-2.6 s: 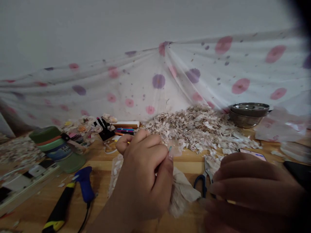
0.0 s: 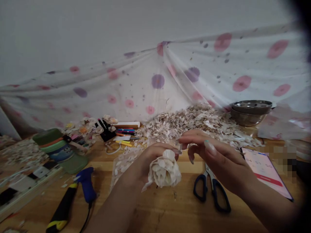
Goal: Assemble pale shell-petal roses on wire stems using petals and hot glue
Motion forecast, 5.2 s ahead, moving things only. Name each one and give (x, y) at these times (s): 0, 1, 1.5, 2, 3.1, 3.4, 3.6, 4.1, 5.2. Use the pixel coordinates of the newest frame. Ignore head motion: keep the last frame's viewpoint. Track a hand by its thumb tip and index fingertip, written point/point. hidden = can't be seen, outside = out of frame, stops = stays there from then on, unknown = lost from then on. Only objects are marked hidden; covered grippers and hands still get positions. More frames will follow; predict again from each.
pale shell-petal rose on wire stem: hidden hidden (174, 141) (168, 130) (190, 158) (178, 134) (182, 136) (186, 139) (185, 141)

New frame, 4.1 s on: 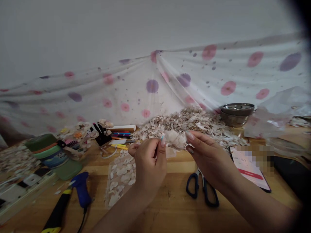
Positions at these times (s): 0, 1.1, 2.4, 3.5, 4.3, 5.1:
pale shell-petal rose on wire stem: (175, 139) (174, 141) (174, 141) (178, 143) (177, 145) (177, 170)
left hand: (161, 141)/(161, 154) (161, 143)/(163, 154) (160, 142)/(160, 156) (166, 145)/(167, 153) (171, 145)/(167, 153) (169, 142)/(171, 165)
right hand: (187, 134)/(184, 135) (185, 142)/(186, 144) (192, 138)/(188, 139) (187, 143)/(192, 153) (185, 144)/(189, 154) (202, 178)/(197, 182)

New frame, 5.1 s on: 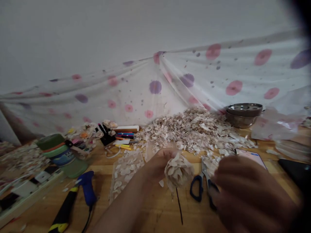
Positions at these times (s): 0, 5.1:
pale shell-petal rose on wire stem: (178, 172) (139, 209)
left hand: (171, 144)/(173, 167) (123, 216)/(133, 212)

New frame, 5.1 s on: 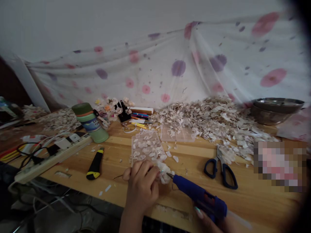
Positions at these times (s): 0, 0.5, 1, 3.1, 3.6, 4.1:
pale shell-petal rose on wire stem: (164, 173) (162, 172) (163, 173) hidden hidden (121, 175)
blue hot glue gun: hidden hidden (202, 197) (116, 158) (107, 147) (109, 152)

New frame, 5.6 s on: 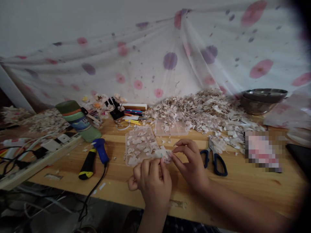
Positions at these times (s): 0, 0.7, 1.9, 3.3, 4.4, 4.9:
pale shell-petal rose on wire stem: (163, 155) (162, 155) (150, 182) (172, 176) (176, 181) (181, 190)
white oval shell petal: (168, 154) (166, 153) (137, 171) (169, 160) (171, 163) (178, 171)
left hand: (159, 160)/(161, 163) (164, 159)/(161, 162) (137, 169)/(141, 175) (171, 164)/(171, 166) (171, 167)/(174, 168) unknown
right hand: (172, 153)/(173, 153) (173, 154)/(174, 153) (193, 148)/(191, 151) (177, 186)/(173, 165) (178, 185)/(173, 166) (181, 190)/(180, 177)

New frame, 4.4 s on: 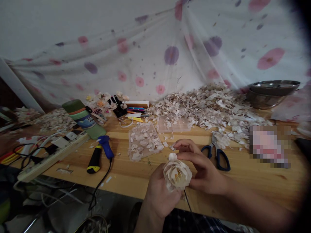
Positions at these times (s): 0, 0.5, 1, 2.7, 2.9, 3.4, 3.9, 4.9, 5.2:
pale shell-petal rose on wire stem: (177, 175) (182, 183) (182, 181) (186, 186) (183, 184) (175, 176) (178, 178) (177, 174) (178, 178)
white oval shell petal: (173, 157) (178, 165) (179, 164) hidden hidden hidden hidden hidden hidden
right hand: (180, 179)/(174, 160) (182, 183)/(181, 171) (183, 180)/(181, 171) (205, 187)/(188, 172) (203, 179)/(188, 171) (194, 174)/(181, 166) (201, 180)/(188, 170) (201, 179)/(186, 182) (197, 179)/(188, 176)

